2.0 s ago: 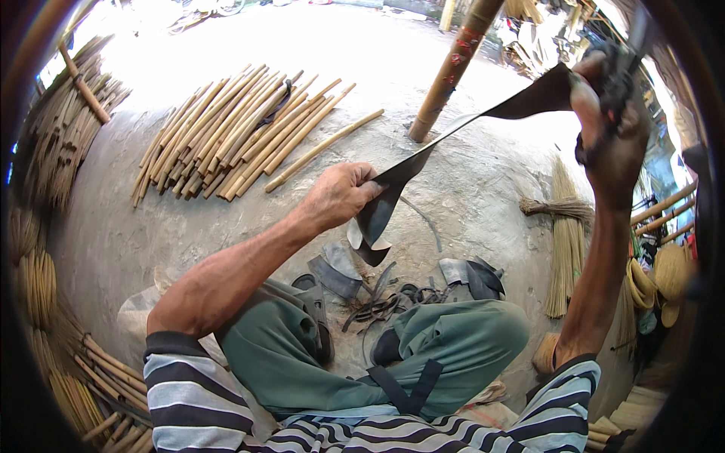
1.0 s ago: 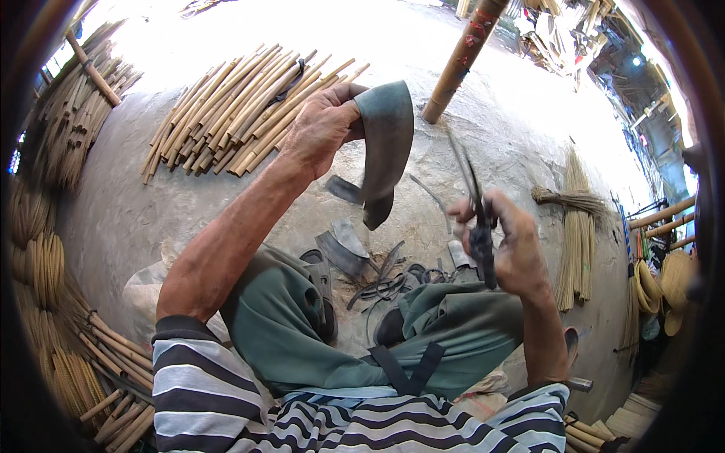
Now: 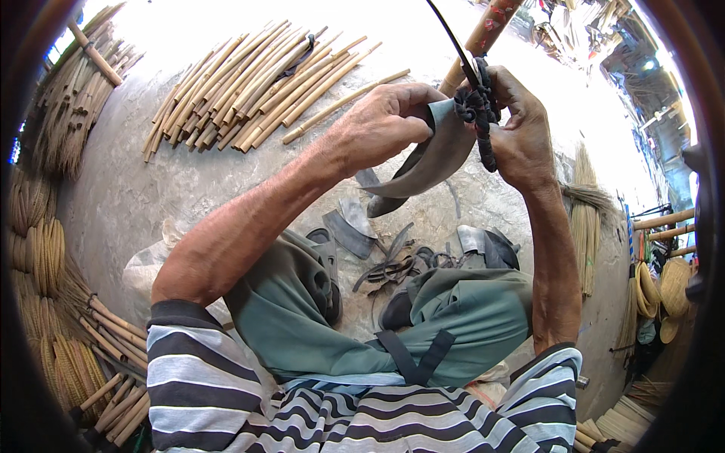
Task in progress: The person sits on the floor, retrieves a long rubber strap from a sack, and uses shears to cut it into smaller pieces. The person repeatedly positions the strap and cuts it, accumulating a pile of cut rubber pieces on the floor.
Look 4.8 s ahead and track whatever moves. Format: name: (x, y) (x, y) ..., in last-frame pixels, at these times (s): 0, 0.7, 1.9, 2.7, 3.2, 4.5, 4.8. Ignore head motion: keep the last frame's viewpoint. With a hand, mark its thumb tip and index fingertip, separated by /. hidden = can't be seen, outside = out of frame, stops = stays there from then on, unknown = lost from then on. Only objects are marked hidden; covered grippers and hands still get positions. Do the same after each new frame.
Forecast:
long black rubber strap: (439, 149) (437, 153) (408, 120) (421, 151) (413, 165) (423, 223) (407, 235)
shears with black wrapped handles: (476, 91) (500, 85) (468, 168) (466, 175) (462, 180) (470, 175) (448, 166)
left hand: (438, 125)/(445, 117) (444, 130)/(454, 128) (398, 96)/(406, 103) (417, 133)/(415, 143) (410, 141)/(412, 151) (420, 209)/(422, 209) (409, 212)/(410, 225)
right hand: (458, 111)/(461, 82) (471, 117)/(473, 106) (488, 170)/(444, 212) (495, 174)/(459, 230) (474, 186)/(465, 237) (453, 210)/(449, 213) (440, 211)/(432, 200)

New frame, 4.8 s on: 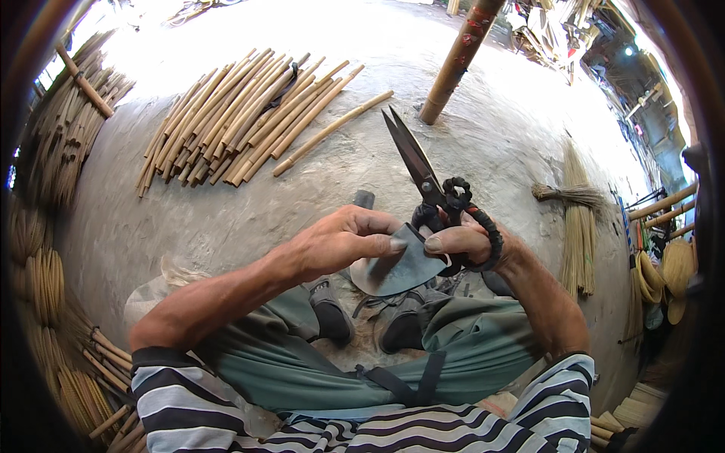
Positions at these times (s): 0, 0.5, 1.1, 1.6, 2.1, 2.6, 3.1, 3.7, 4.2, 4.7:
long black rubber strap: (399, 266) (443, 225) (436, 242) (373, 237) (391, 266) (390, 259) (336, 229) (322, 220) stops
shears with black wrapped handles: (434, 195) (516, 95) (518, 51) (408, 241) (420, 212) (422, 208) (391, 256) (380, 279) stops
left hand: (399, 244)/(401, 256) (400, 277)/(410, 271) (413, 304)/(426, 297) (361, 233)/(371, 218) (385, 272)/(393, 264) (391, 276)/(398, 262) (332, 233)/(336, 219) (316, 224)/(319, 211) stops
right hand: (429, 241)/(421, 229) (492, 139)/(490, 134) (488, 40)/(492, 43) (400, 270)/(404, 250) (401, 238)/(404, 232) (403, 229)/(404, 230) (375, 266)/(382, 269) (370, 295)/(388, 286) (374, 293)/(392, 284) (375, 298)/(390, 284)

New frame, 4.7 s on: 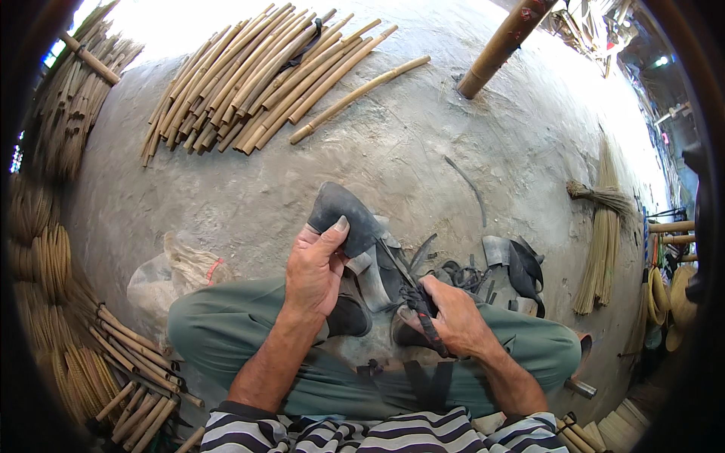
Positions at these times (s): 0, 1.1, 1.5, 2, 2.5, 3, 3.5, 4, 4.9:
long black rubber strap: (346, 217) (365, 234) (369, 235) (374, 238) (376, 241) (375, 243) stops
left hand: (341, 221)/(347, 208) (362, 242)/(370, 224) (369, 246)/(376, 230) (382, 254)/(389, 247) (384, 258)/(390, 245) (375, 252)/(382, 238) (377, 255)/(383, 236) (373, 259)/(376, 239) (381, 264)/(384, 236)

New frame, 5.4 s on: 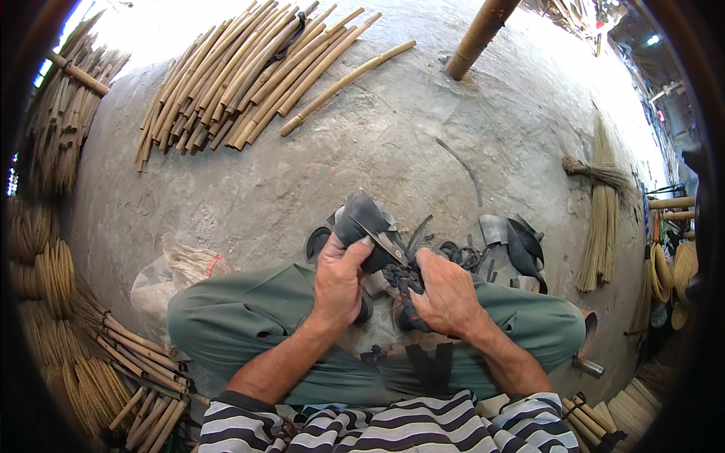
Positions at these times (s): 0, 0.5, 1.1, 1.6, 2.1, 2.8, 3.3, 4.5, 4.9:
shears with black wrapped handles: (400, 260) (384, 265) (402, 261) (395, 263) (397, 267) (400, 263) (400, 258) (399, 258) (395, 265)
left hand: (366, 234)/(369, 215) (351, 235)/(358, 216) (375, 251)/(379, 233) (360, 234)/(365, 218) (366, 239)/(373, 222) (370, 242)/(375, 223) (374, 249)/(379, 228) (372, 250)/(376, 226) (357, 234)/(362, 211)

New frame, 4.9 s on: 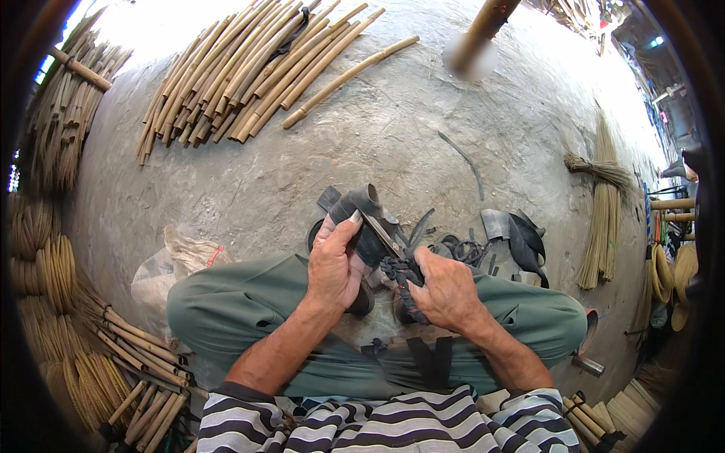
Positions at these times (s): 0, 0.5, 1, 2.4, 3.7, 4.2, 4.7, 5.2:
left hand: (358, 222)/(364, 199) (368, 231)/(372, 203) (355, 219)/(363, 201) (372, 231)/(378, 216) (375, 238)/(380, 219) (357, 221)/(363, 201) (369, 234)/(375, 215) (359, 223)/(366, 202)

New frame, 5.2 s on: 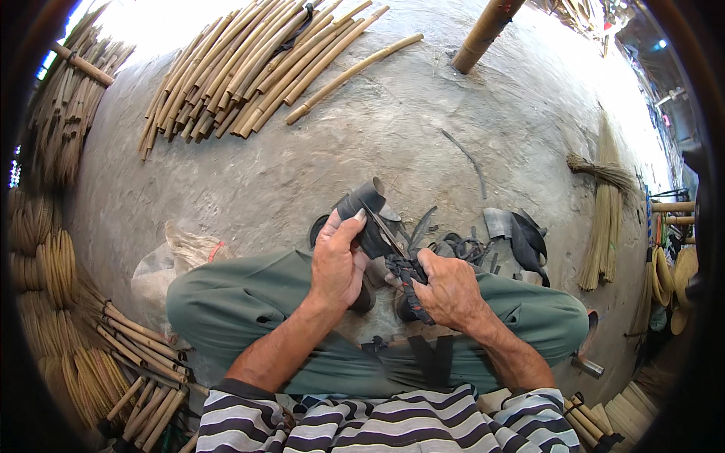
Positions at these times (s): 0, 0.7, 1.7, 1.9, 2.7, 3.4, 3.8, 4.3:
left hand: (363, 218)/(370, 198) (375, 230)/(381, 212) (362, 217)/(368, 200) (376, 233)/(379, 213) (380, 236)/(383, 216) (376, 232)/(380, 214) (361, 215)/(367, 200) (375, 228)/(378, 211)
right hand: (408, 284)/(426, 269) (409, 283)/(428, 266) (408, 282)/(426, 262) (408, 276)/(427, 252) (409, 276)/(428, 254) (409, 276)/(429, 256) (408, 282)/(428, 265) (409, 280)/(431, 266)

